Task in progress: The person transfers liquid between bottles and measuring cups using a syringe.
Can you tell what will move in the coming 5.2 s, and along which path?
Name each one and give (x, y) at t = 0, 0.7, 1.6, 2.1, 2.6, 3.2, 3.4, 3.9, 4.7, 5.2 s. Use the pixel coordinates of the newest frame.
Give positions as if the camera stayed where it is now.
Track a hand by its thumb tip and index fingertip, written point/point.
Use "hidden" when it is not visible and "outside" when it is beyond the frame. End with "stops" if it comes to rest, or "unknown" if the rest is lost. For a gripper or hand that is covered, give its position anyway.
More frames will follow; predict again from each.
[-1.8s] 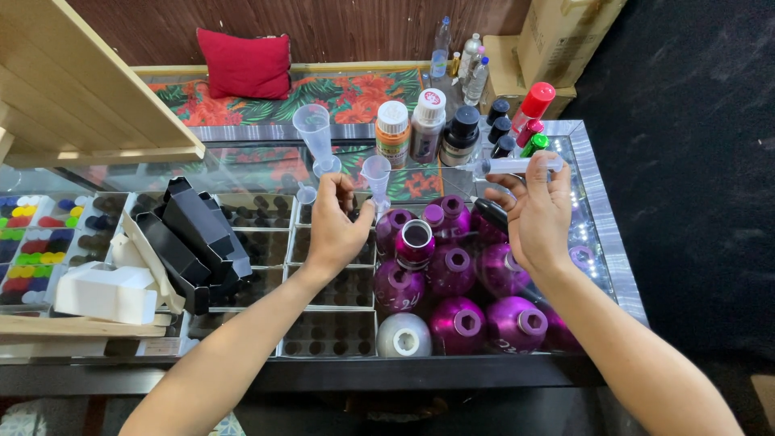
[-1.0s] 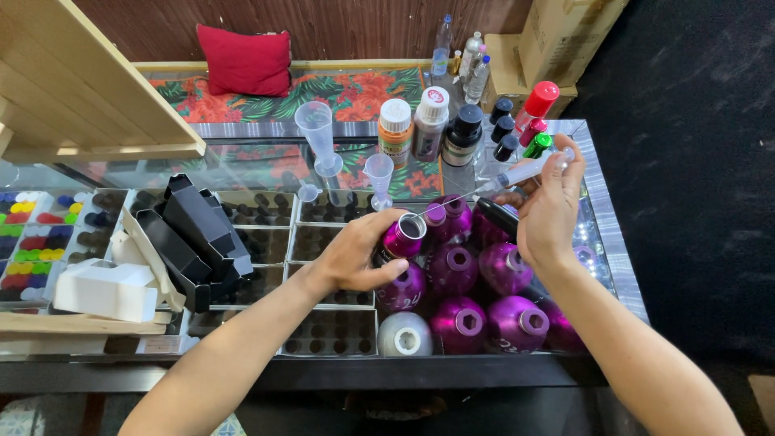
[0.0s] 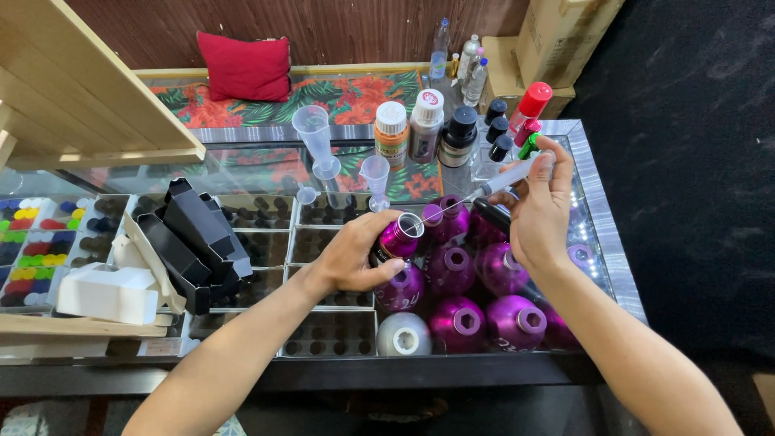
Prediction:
clear syringe with needle: (509, 177) hidden (467, 245) stops
small purple metal bottle: (398, 240) (403, 242) (407, 243) (407, 243) (408, 244) (409, 244) (409, 243) (410, 245) (409, 238) (388, 199)
purple bottle cap: (431, 214) (431, 214) (428, 221) (410, 227) (412, 230) (412, 230) (412, 230) (413, 231) (413, 222) (388, 181)
small clear measuring cup: (375, 179) (375, 179) (375, 179) (375, 179) (375, 179) (375, 179) (375, 179) (375, 179) (377, 194) (352, 191)
left hand: (407, 267)/(413, 217) (413, 265)/(415, 215) (421, 270)/(423, 220) (420, 270)/(422, 223) (420, 270)/(423, 223) (418, 272)/(421, 224) (421, 274)/(423, 224) (418, 272)/(417, 225) (394, 211)/(380, 188) (365, 210)/(358, 192)
right hand: (551, 156)/(544, 141) (457, 218)/(447, 201) (428, 244)/(429, 216) (421, 239)/(412, 225) (413, 245)/(412, 223) (413, 245)/(415, 206) (421, 239)/(424, 199) (414, 244)/(407, 209) (413, 264)/(424, 214) (404, 236)/(402, 225)

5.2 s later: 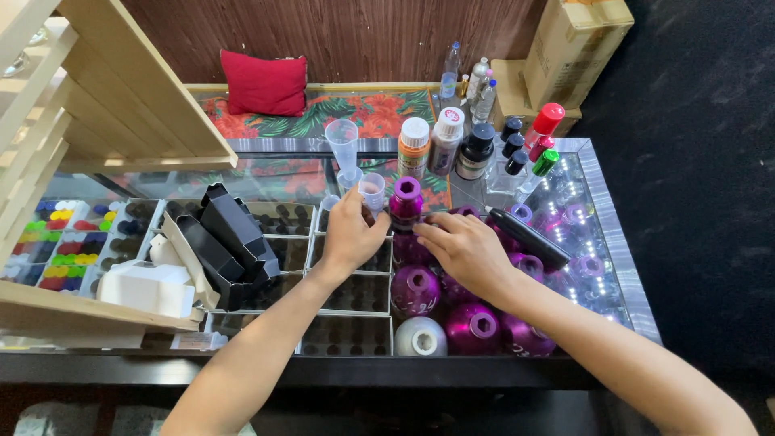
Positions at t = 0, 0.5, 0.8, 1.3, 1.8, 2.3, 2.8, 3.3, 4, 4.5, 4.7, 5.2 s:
small purple metal bottle: (406, 205) (379, 159) (379, 152) stops
purple bottle cap: (407, 188) (379, 138) (378, 129) stops
small clear measuring cup: (373, 196) (360, 193) (364, 195) (390, 202) (433, 206) (465, 189) (471, 183) (465, 190) stops
large clear measuring cup: (344, 149) (344, 149) (344, 149) (344, 149) (344, 149) (401, 199) (418, 225) (419, 226) (422, 228) stops
left hand: (383, 215)/(377, 198) (376, 211)/(371, 201) (378, 213)/(374, 204) (397, 219)/(393, 215) (363, 180)/(357, 175) (411, 223)/(383, 186) (409, 241)/(417, 205) (407, 238)/(418, 213) (410, 238)/(421, 215) stops
right hand: (420, 239)/(418, 230) (391, 199)/(379, 183) (393, 199)/(390, 182) (389, 222)/(387, 189) (423, 222)/(433, 196) (457, 208)/(464, 174) (478, 194)/(475, 167) (478, 196)/(466, 175) stops

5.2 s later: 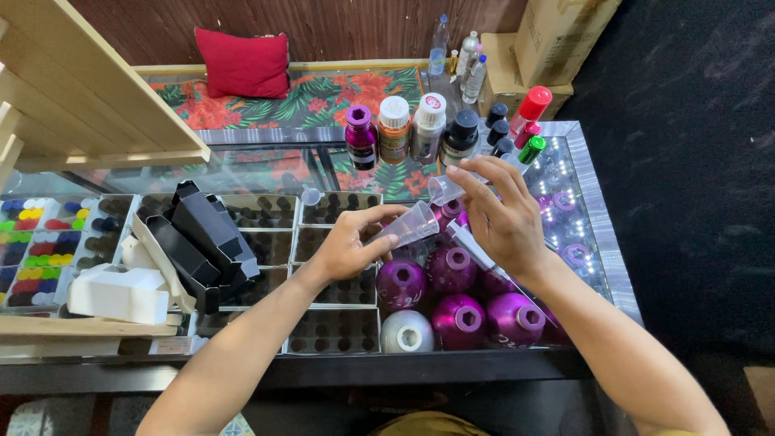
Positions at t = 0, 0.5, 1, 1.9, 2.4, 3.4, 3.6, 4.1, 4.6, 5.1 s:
small clear measuring cup: (447, 188) (448, 188) (448, 188) (448, 190) (447, 192) (451, 197) (452, 198) (451, 195) (425, 209) (424, 212)
large clear measuring cup: (408, 226) (409, 227) (409, 227) (409, 228) (409, 228) (408, 229) (408, 229) (392, 208) (350, 167) (349, 168)
left hand: (397, 236)/(409, 210) (397, 237)/(409, 211) (398, 238)/(410, 211) (398, 239)/(410, 212) (398, 238)/(410, 213) (396, 239)/(411, 212) (397, 238)/(411, 212) (397, 224)/(390, 178) (370, 196)/(331, 168) (376, 228)/(361, 205)
right hand: (468, 186)/(447, 169) (470, 186)/(449, 169) (470, 186)/(449, 169) (470, 186)/(448, 170) (469, 187)/(445, 173) (464, 201)/(428, 200) (462, 201)/(428, 200) (457, 195)/(453, 173) (423, 228)/(434, 196) (419, 248)/(431, 242)

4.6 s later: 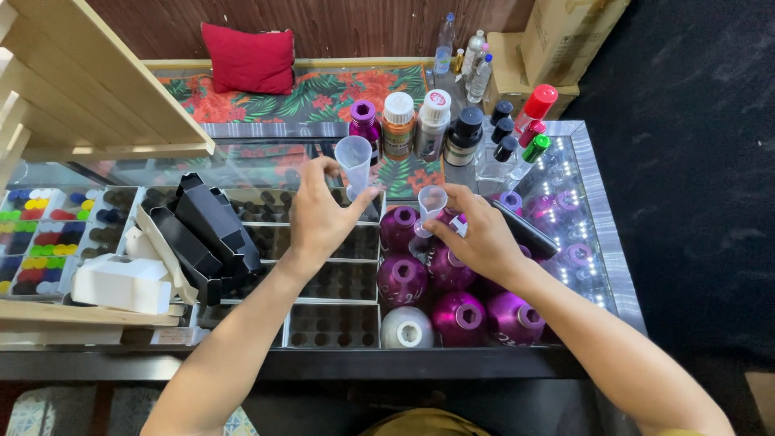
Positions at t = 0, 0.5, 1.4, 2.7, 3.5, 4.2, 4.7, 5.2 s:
small clear measuring cup: (430, 207) (429, 210) (372, 201) (374, 175) stops
large clear measuring cup: (355, 163) (354, 165) (331, 152) stops
orange bottle: (397, 133) (397, 133) (397, 133) (410, 225) (412, 232) stops
white screw cap: (398, 105) (398, 105) (398, 105) (415, 206) (418, 216) stops
left hand: (375, 193)/(335, 165) (379, 225)/(365, 202) (383, 227)/(366, 224) (424, 245)/(411, 197) (421, 255)/(422, 206) stops
right hand: (427, 226)/(438, 195) (423, 246)/(435, 240) (398, 159)/(396, 108) (404, 222)/(419, 185) (416, 230)/(408, 194) (429, 221)/(427, 165) (429, 225)/(434, 158) (428, 228)/(436, 158)

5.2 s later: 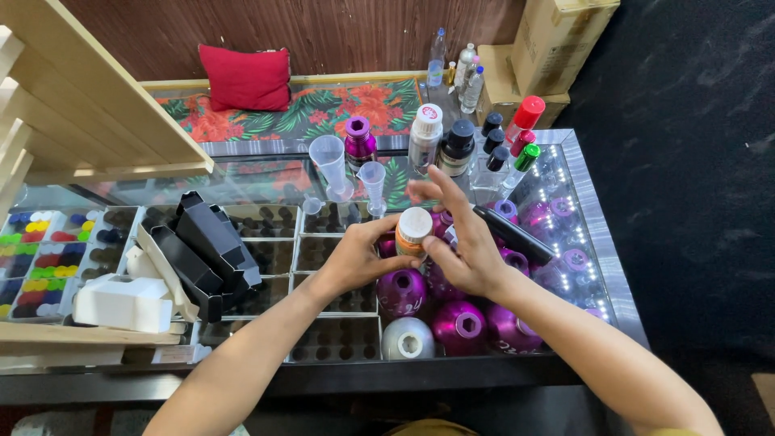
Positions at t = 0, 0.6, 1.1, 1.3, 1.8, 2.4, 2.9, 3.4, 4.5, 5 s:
orange bottle: (411, 240) (410, 242) (411, 239) (411, 240) (408, 248) (409, 252) (405, 255) (401, 258) (399, 248) (399, 243)
white screw cap: (415, 223) (424, 216) (427, 207) (434, 208) stops
translucent inner bottle plug: hidden hidden (413, 225) (413, 226) (430, 238) hidden hidden hidden (403, 232) (425, 198)
left hand: (423, 263)/(419, 214) (423, 266)/(421, 216) (423, 262)/(418, 215) (423, 263)/(419, 216) (423, 280)/(426, 217) (423, 280)/(429, 230) (423, 282)/(426, 240) (422, 283)/(420, 247) (416, 274)/(414, 231) (415, 271)/(415, 231)
right hand: (425, 234)/(429, 168) (424, 231)/(425, 179) (427, 228)/(433, 218) (445, 211)/(428, 191) (401, 235)/(422, 225) (403, 234)/(425, 233) (404, 243)/(422, 241) (400, 247)/(426, 251) (414, 234)/(406, 239) (426, 208)/(428, 208)

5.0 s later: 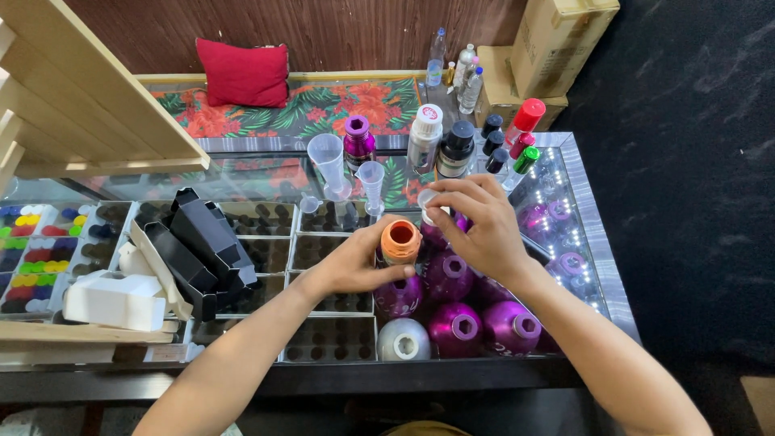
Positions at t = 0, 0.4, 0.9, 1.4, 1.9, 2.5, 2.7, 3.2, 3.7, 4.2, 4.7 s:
clear syringe with needle: hidden hidden (456, 238) (454, 224) (492, 188) (490, 190) (479, 197) (472, 205) (475, 207) (478, 212) (479, 214)
orange bottle: (400, 243) (399, 245) (398, 245) (397, 244) (398, 242) (406, 255) (407, 255) (410, 260) stops
white screw cap: (434, 214) (435, 211) (416, 196) stops
left hand: (415, 271)/(415, 231) (411, 268)/(413, 220) (408, 271)/(412, 224) (411, 271)/(414, 227) (410, 268)/(416, 225) (416, 275)/(423, 231) (418, 276)/(425, 232) (422, 283)/(428, 240) (423, 288)/(429, 245) stops
right hand: (428, 208)/(429, 208) (431, 226)/(442, 216) (438, 235)/(449, 219) (442, 210)/(445, 185) (525, 174)/(509, 161) (531, 173)/(508, 159) (518, 177)/(490, 165) (504, 182)/(470, 189) (512, 179)/(474, 197) (529, 176)/(478, 207) (539, 177)/(480, 214)

